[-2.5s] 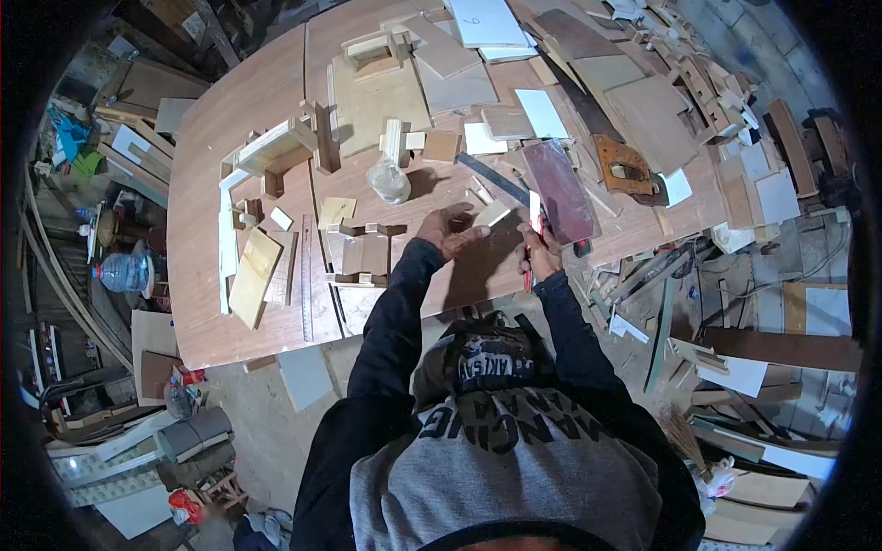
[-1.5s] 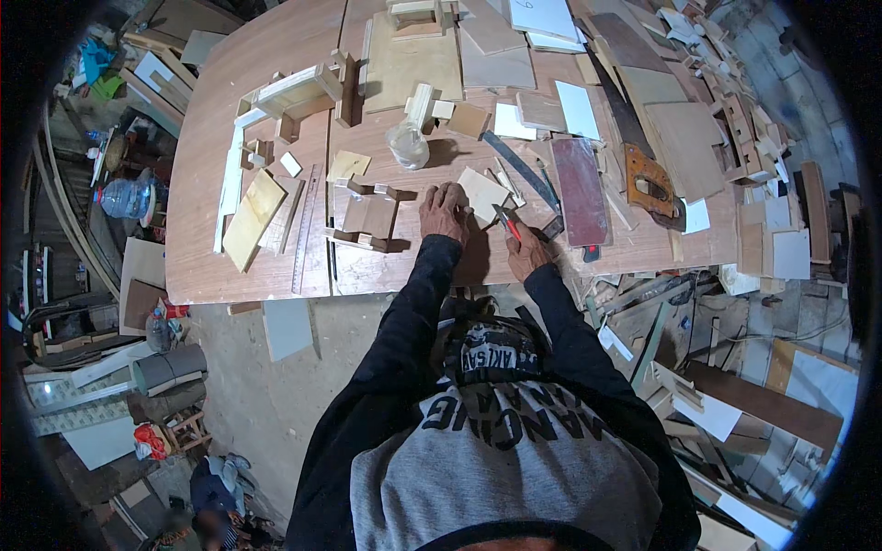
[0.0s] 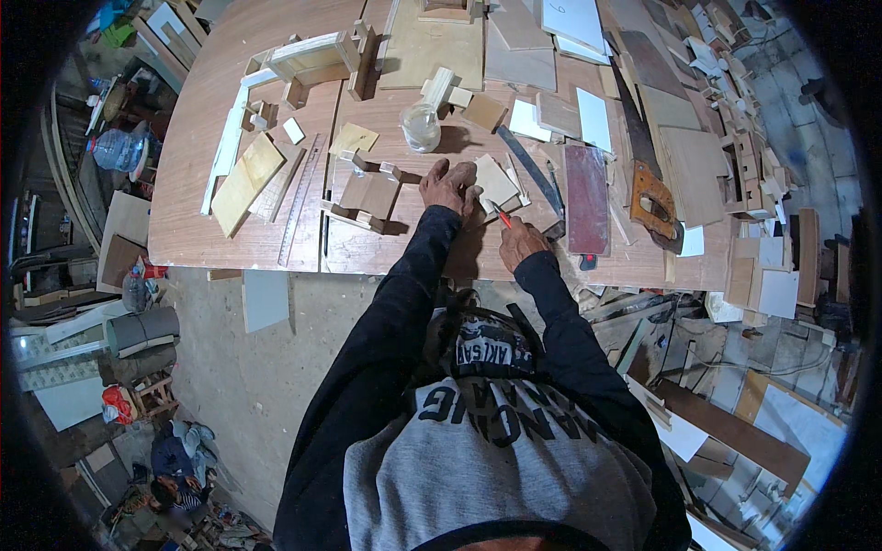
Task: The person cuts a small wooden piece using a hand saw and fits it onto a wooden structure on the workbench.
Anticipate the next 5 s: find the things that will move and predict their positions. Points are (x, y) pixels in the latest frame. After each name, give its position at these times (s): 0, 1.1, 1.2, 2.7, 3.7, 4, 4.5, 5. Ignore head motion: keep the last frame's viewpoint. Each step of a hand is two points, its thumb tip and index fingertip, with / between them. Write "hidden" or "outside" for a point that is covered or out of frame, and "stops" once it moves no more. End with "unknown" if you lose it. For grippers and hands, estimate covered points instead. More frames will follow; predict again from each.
small plywood piece: (493, 183) (493, 185) (493, 184) (480, 201) (485, 189) (493, 185) stops
red utility knife: (504, 218) (509, 228) (508, 228) (519, 226) (523, 237) (518, 237) (514, 224) (511, 221)
left hand: (477, 187)/(469, 167) (485, 183)/(474, 161) (484, 188)/(473, 166) (472, 204)/(473, 187) (485, 163)/(493, 160) (489, 164)/(498, 143) (482, 208)/(471, 164) (475, 209)/(474, 172)
right hand: (503, 232)/(513, 232) (513, 244)/(520, 242) (513, 245)/(520, 243) (516, 234)/(521, 233) (512, 243)/(514, 250) (517, 250)/(519, 249) (510, 231)/(518, 229) (509, 233)/(517, 232)

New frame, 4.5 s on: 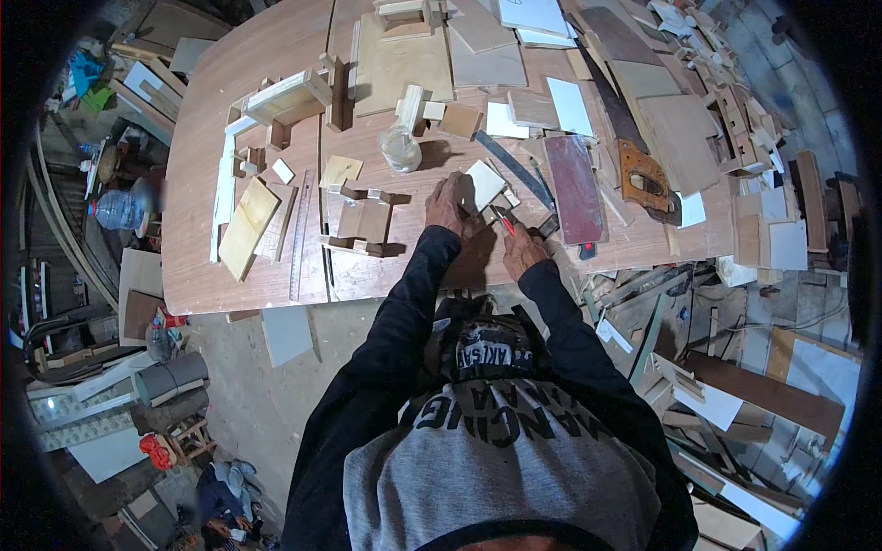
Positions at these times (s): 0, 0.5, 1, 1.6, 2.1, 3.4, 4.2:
right hand: (505, 234)/(513, 230) (504, 236)/(513, 233) (502, 234)/(512, 229) (506, 246)/(512, 242) (501, 232)/(510, 228) (499, 240)/(505, 236) (515, 247)/(524, 246)

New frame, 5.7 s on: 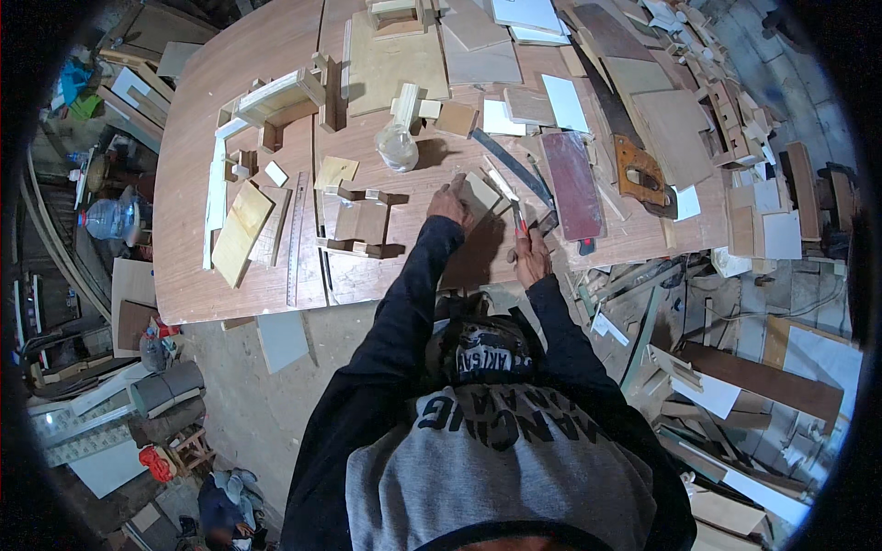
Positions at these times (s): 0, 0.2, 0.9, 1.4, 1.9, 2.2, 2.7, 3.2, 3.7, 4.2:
red utility knife: (522, 229) (516, 234) (507, 223) (505, 226) (501, 223) (510, 233) (505, 221) (504, 220) (504, 221) (536, 213)
right hand: (519, 230)/(516, 238) (515, 238)/(519, 238) (502, 231)/(510, 224) (502, 234)/(509, 225) (501, 234)/(512, 226) (508, 238)/(516, 235) (505, 226)/(512, 223) (503, 230)/(510, 224) (506, 236)/(514, 234) (523, 207)/(521, 208)

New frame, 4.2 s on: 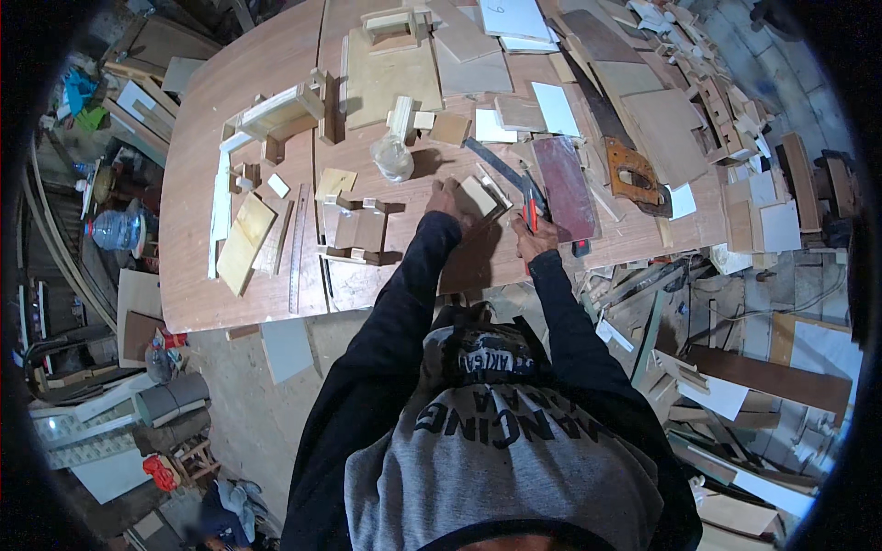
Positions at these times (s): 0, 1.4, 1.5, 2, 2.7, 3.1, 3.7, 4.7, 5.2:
red utility knife: (531, 218) (514, 198) (514, 199) (529, 204) (515, 197) (542, 183) (562, 152) (591, 197) (591, 197)
hand saw with blue and red blade: (581, 248) (581, 248) (581, 248) (581, 248) (581, 248) (581, 248) hidden hidden (581, 223)
left hand: (470, 215)/(456, 187) (481, 212)/(463, 198) (481, 211)/(464, 196) (487, 209)/(468, 191) (482, 198)/(460, 190) (476, 195)/(464, 189) (469, 221)/(471, 214) (459, 214)/(458, 194) (464, 211)/(459, 193)
right hand: (517, 213)/(516, 214) (497, 203)/(505, 203) (496, 204)/(506, 204) (510, 202)/(509, 211) (501, 187)/(506, 199) (535, 193)/(548, 177) (558, 164)/(576, 148) (575, 217)/(582, 209) (580, 237)/(588, 227)

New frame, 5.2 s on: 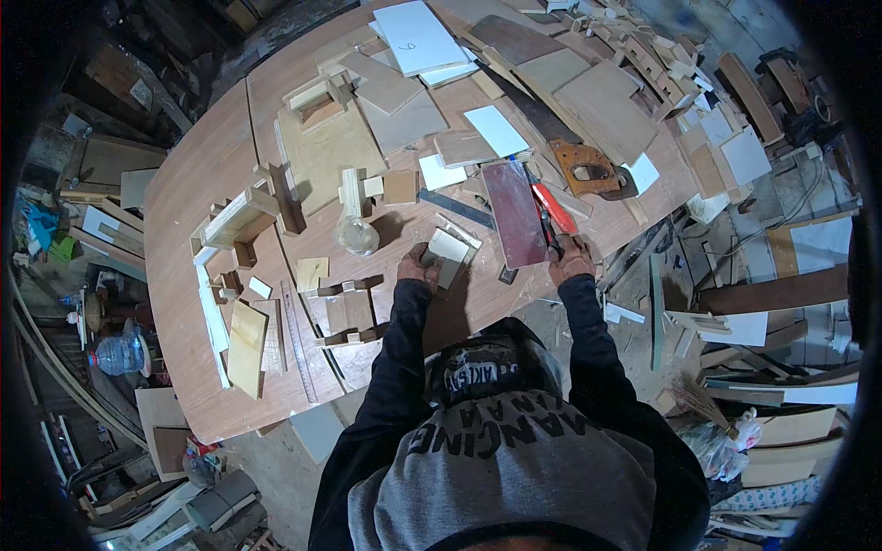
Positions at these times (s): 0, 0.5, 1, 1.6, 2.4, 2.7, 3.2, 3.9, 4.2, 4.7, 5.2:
small plywood piece: (445, 255) (448, 254) (448, 246) stops
hand saw with blue and red blade: (551, 237) (551, 223) (557, 216) (531, 238) (485, 272) (476, 273) (478, 281) (478, 280) (478, 280) (486, 268) (480, 277)
left hand: (439, 262)/(429, 245) (438, 258)/(433, 249) (429, 249)/(424, 240) (438, 244)/(429, 236) (441, 246)/(434, 233) (441, 243)/(433, 233) (435, 240)/(431, 235) stops
right hand: (555, 249)/(560, 236) (566, 245)/(563, 247) (579, 253)/(580, 250) (536, 289)/(535, 291) (509, 319)/(513, 312) (510, 329)/(512, 309) (511, 330)/(509, 301) (512, 326)/(514, 300) (513, 335)/(512, 297) (519, 326)/(522, 293) (518, 333)/(507, 300)

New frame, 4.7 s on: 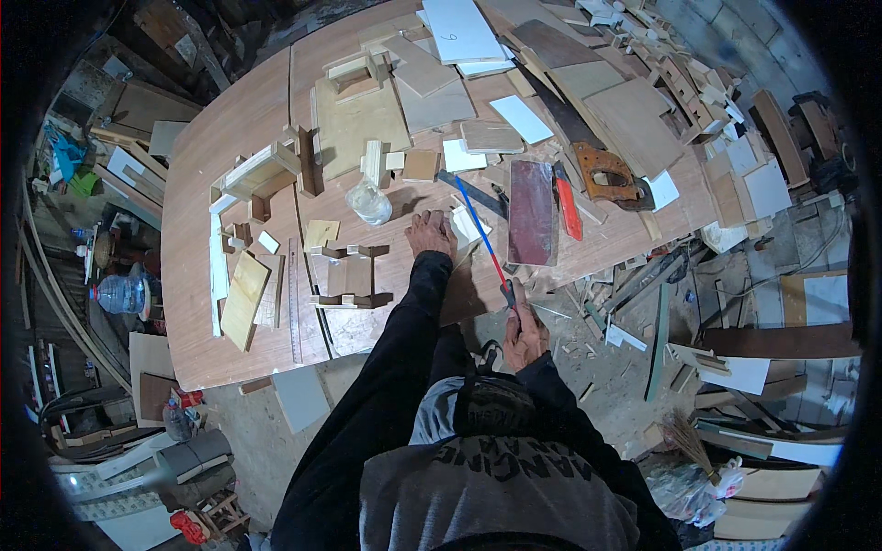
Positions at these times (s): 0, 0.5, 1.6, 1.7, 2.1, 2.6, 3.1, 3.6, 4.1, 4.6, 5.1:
hand saw with blue and red blade: (491, 251) (484, 262) (472, 244) (478, 258) (478, 253) (476, 251) (467, 237) (473, 238) (469, 231) (469, 235) (475, 244)
right hand: (516, 318)/(523, 282) (514, 326)/(507, 290) (534, 300)/(505, 275) (493, 310)/(491, 276) (499, 323)/(491, 280) (490, 307)/(494, 272) (492, 303)/(494, 271) (488, 301)/(491, 269) (488, 293)/(499, 257) (506, 279)/(492, 269) (496, 302)/(491, 271)

